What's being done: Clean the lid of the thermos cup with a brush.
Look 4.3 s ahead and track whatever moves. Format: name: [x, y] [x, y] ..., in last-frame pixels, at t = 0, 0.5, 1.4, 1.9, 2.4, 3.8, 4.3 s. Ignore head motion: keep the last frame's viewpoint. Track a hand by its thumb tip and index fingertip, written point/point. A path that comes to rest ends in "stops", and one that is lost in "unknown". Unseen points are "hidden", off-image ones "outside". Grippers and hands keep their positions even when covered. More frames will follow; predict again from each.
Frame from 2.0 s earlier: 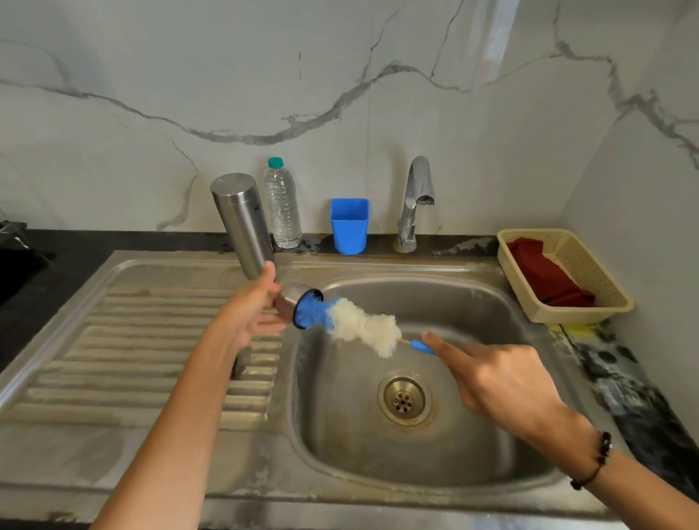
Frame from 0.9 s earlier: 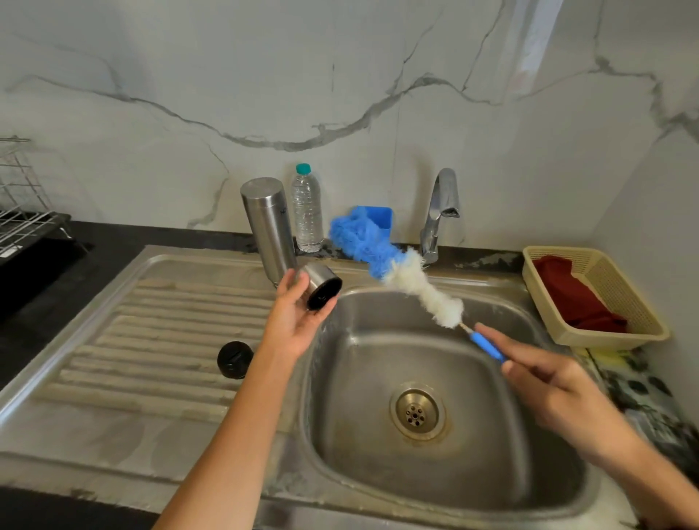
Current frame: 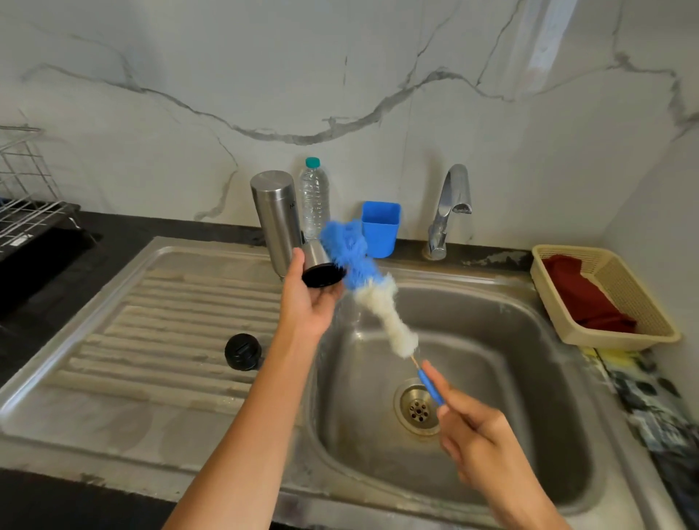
blue and white bottle brush: [390, 318] [374, 326] [378, 336] [379, 312] [379, 325] [398, 317] [401, 322]
steel cup-shaped thermos lid: [320, 264] [312, 277] [311, 269] [322, 272] [318, 272] [328, 262] [330, 268]
left hand: [305, 248]/[326, 255] [308, 255]/[322, 254] [302, 255]/[324, 261] [310, 268]/[332, 271] [316, 259]/[328, 272] [328, 256]/[330, 261] [333, 251]/[335, 255]
right hand: [439, 407]/[418, 369] [431, 414]/[406, 372] [424, 430]/[401, 386] [424, 404]/[406, 364] [420, 419]/[401, 378] [438, 390]/[423, 347] [446, 400]/[427, 358]

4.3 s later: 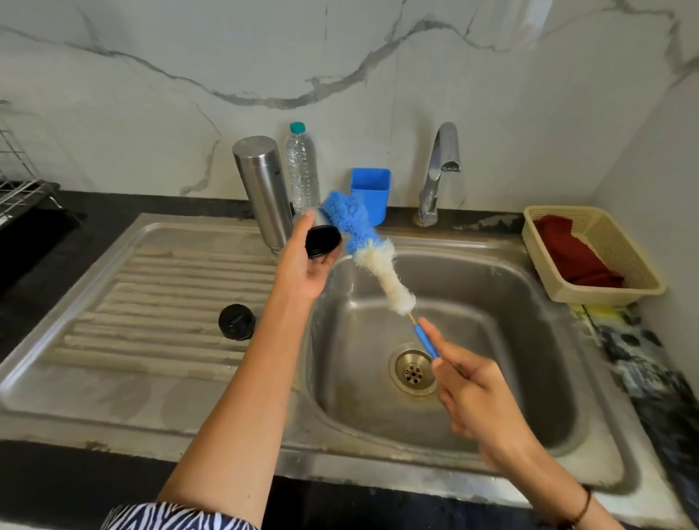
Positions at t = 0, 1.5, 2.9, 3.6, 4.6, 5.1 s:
blue and white bottle brush: [390, 282] [396, 286] [380, 305] [383, 241] [380, 150] [382, 180]
steel cup-shaped thermos lid: [319, 234] [314, 249] [286, 269] [277, 245] [277, 248] [272, 263]
left hand: [320, 216]/[323, 221] [301, 233]/[319, 232] [280, 255]/[300, 255] [299, 241]/[276, 242] [298, 264]/[266, 244] [252, 319]/[235, 300]
right hand: [435, 354]/[416, 315] [461, 364]/[437, 329] [444, 375]/[421, 329] [429, 302]/[410, 268] [411, 134]/[411, 144] [430, 207]/[407, 189]

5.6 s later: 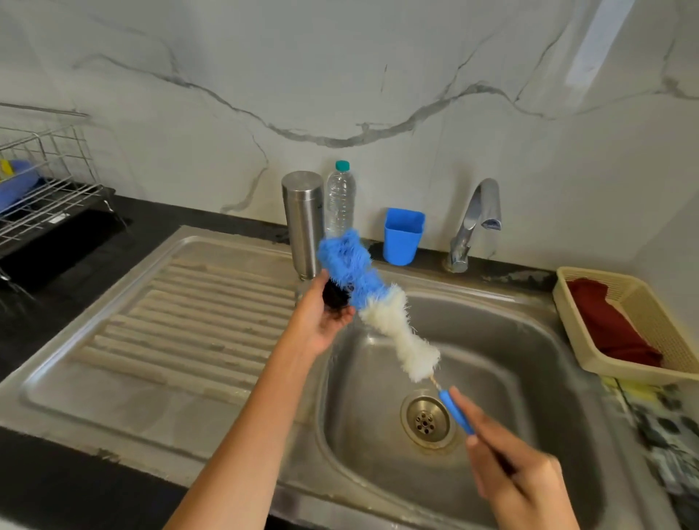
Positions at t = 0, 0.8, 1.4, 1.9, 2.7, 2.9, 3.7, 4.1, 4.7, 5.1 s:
blue and white bottle brush: [405, 340] [389, 344] [410, 324] [393, 332] [421, 319] [413, 330] [410, 320] [423, 319] [415, 334] [417, 326]
black thermos stopper: [335, 293] [326, 288] [341, 248] [331, 270] [354, 271] [345, 269] [336, 264] [348, 267] [336, 284] [344, 278]
left hand: [335, 271]/[347, 279] [327, 264]/[340, 266] [326, 235]/[339, 246] [331, 255]/[343, 262] [365, 277]/[356, 248] [358, 277]/[350, 246] [340, 278]/[342, 244] [348, 279]/[356, 244] [333, 279]/[328, 274] [340, 272]/[338, 259]
right hand: [465, 439]/[449, 400] [442, 426]/[420, 392] [456, 405]/[439, 369] [439, 416]/[421, 380] [466, 440]/[447, 368] [452, 409]/[442, 340] [457, 392]/[436, 332] [457, 409]/[451, 329] [483, 439]/[443, 381] [475, 471]/[446, 393]

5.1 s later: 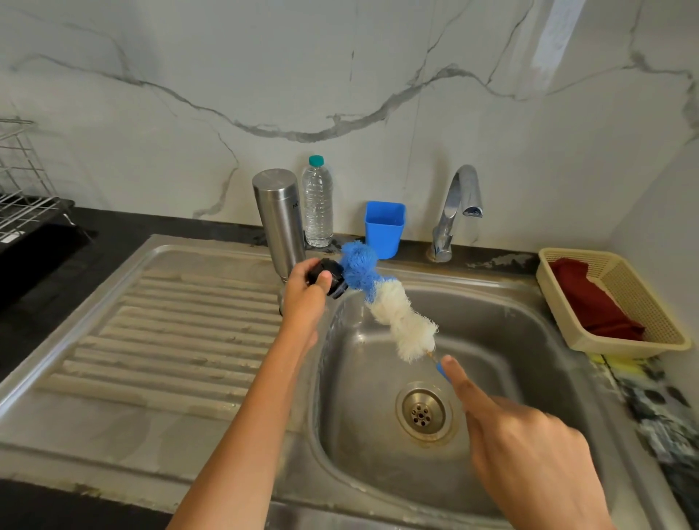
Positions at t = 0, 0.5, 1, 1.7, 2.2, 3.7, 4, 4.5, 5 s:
blue and white bottle brush: [405, 322] [397, 320] [395, 324] [404, 335] [425, 333] [383, 330] [396, 318] [396, 310] [389, 315]
black thermos stopper: [328, 278] [322, 273] [316, 281] [323, 276] [322, 282] [311, 269] [319, 261] [333, 268] [330, 274]
left hand: [323, 272]/[320, 259] [316, 272]/[315, 258] [310, 261]/[318, 268] [332, 264]/[328, 253] [326, 277]/[320, 259] [301, 239]/[327, 237] [304, 249]/[337, 248] [318, 252]/[343, 251] [322, 256]/[340, 252]
right hand: [475, 467]/[440, 389] [474, 480]/[437, 387] [482, 478]/[441, 389] [492, 507]/[452, 408] [494, 434]/[464, 374] [440, 415]/[420, 381] [446, 409]/[426, 372] [448, 404]/[425, 366] [439, 403]/[419, 365]

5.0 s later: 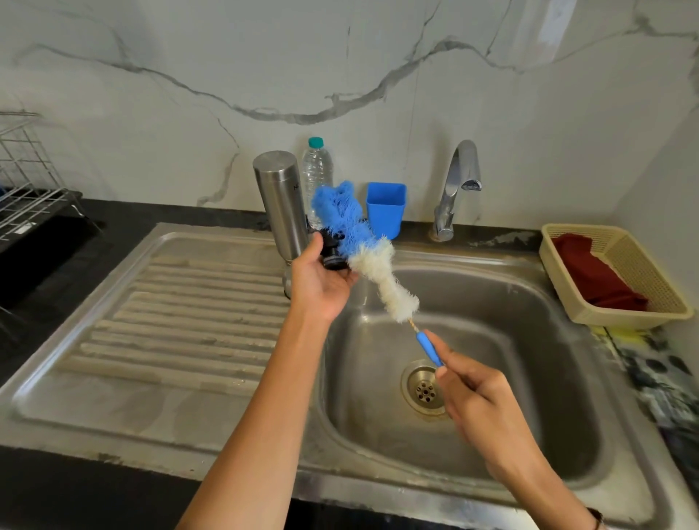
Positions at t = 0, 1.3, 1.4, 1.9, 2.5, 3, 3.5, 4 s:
blue and white bottle brush: [389, 286] [393, 308] [396, 300] [405, 309] [400, 308] [395, 314] [384, 306] [371, 292]
black thermos stopper: [331, 251] [315, 262] [326, 262] [322, 256] [325, 268] [321, 274] [298, 283] [280, 288]
left hand: [323, 233]/[341, 230] [310, 233]/[327, 237] [323, 236]/[332, 238] [317, 237]/[325, 239] [320, 252]/[327, 256] [317, 255]/[323, 256] [285, 263]/[304, 266] [294, 281]/[280, 282]
right hand: [439, 369]/[419, 333] [455, 385]/[435, 349] [451, 377]/[433, 342] [456, 391]/[437, 356] [451, 388]/[432, 353] [450, 392]/[429, 360] [438, 382]/[421, 348] [421, 359]/[402, 326]

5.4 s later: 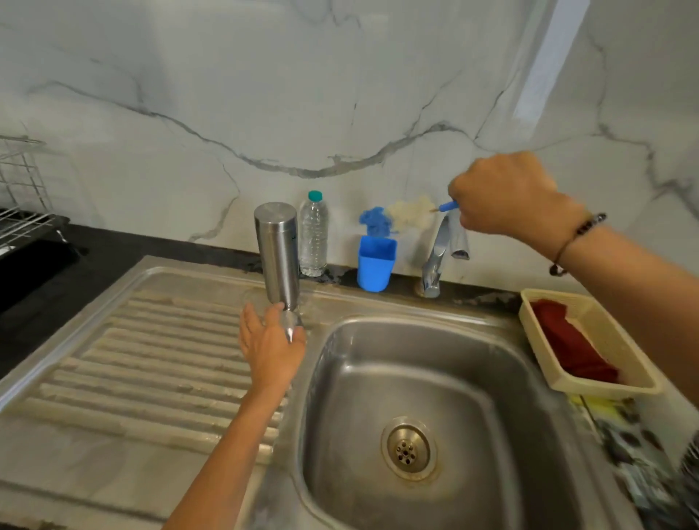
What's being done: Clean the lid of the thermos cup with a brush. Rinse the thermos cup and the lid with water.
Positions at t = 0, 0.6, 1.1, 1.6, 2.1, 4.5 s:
blue and white bottle brush: [418, 212] [393, 226] [392, 216] [404, 224] [412, 222] [412, 222]
steel thermos body: [278, 255] [278, 255] [278, 255] [278, 255] [280, 254] [398, 356]
left hand: [296, 327]/[280, 303] [314, 307]/[304, 285] [336, 308]/[328, 286] [295, 275]/[270, 251] [304, 255]/[250, 225] [387, 334]/[375, 342]
right hand: [464, 197]/[471, 198] [423, 172]/[423, 180] [424, 158]/[417, 171] [404, 168]/[411, 175] [357, 225]/[353, 220] [419, 280]/[422, 282]

